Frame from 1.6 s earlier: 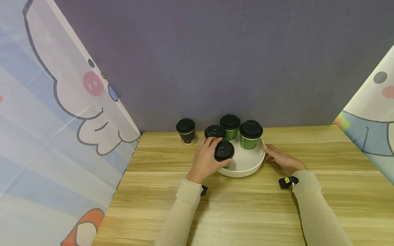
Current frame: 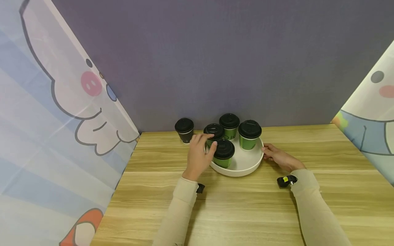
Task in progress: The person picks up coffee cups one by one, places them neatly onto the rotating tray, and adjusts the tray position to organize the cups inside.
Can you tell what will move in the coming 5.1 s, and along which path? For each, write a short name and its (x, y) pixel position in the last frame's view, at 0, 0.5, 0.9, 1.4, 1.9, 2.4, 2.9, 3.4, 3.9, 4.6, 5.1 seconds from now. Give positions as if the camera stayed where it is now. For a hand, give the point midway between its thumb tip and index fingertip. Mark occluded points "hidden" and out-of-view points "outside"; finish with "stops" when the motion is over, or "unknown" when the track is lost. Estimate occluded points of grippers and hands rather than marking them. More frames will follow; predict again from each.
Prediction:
black coffee cup with black lid: (185, 130) (185, 130) (187, 130) (188, 130) (187, 130) (186, 132) (187, 135) (186, 138) stops
left hand: (215, 140) (190, 133) (186, 126) (188, 121) (188, 122) (187, 126) (189, 132) (188, 135) (187, 137) stops
right hand: (264, 147) (264, 149) (264, 149) (264, 151) (262, 153) (262, 154) (261, 155) (265, 149) (265, 148) (265, 149) (264, 151)

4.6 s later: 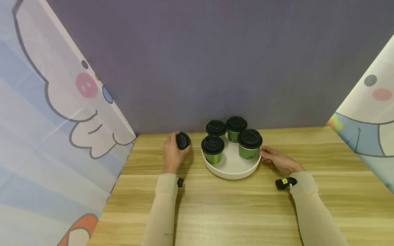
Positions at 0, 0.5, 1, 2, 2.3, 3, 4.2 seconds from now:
black coffee cup with black lid: (182, 141) (182, 142) (182, 139) (205, 153) (213, 151) (227, 157) (230, 157)
left hand: (183, 140) (183, 140) (182, 136) (209, 147) (217, 148) (233, 155) (239, 156)

